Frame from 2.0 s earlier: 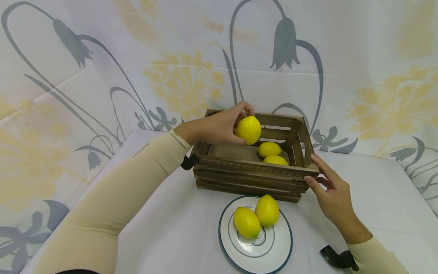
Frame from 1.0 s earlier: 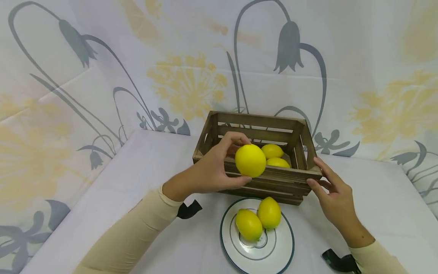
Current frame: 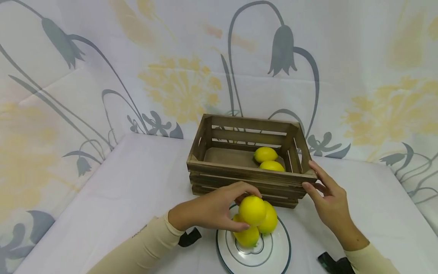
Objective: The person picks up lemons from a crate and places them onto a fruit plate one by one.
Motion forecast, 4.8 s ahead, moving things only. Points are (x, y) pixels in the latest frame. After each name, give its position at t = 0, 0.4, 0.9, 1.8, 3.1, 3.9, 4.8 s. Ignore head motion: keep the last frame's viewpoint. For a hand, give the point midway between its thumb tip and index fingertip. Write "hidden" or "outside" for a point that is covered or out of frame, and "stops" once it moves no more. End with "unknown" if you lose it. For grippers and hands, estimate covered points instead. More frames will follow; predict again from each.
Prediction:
yellow lemon: (252, 211) (248, 206) (246, 203) (243, 206) (246, 212) stops
yellow lemon: (246, 232) (246, 232) (246, 232) (243, 233) (248, 246) stops

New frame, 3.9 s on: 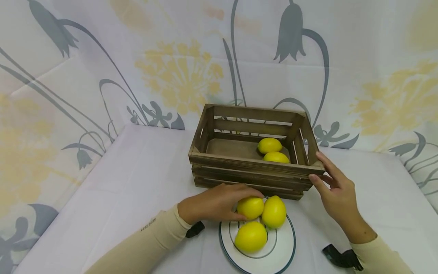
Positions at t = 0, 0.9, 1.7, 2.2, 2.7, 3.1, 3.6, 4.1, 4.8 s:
left hand: (256, 208) (258, 206) (256, 202) (263, 200) (271, 185) (280, 161) (297, 127) (307, 112) (307, 106)

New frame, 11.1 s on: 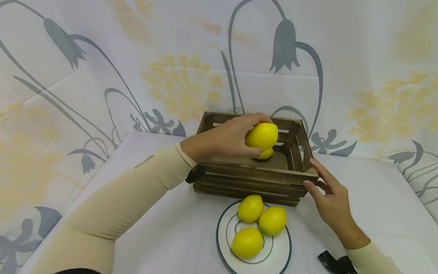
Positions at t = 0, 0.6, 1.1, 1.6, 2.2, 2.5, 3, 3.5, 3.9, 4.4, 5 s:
yellow lemon: (262, 137) (256, 153) (248, 169) (244, 184) (246, 203) (247, 206) (247, 211) (249, 214) (250, 216) (247, 215) (236, 216)
left hand: (269, 138) (260, 154) (254, 170) (249, 185) (252, 202) (252, 206) (252, 212) (254, 215) (255, 217) (253, 216) (241, 217)

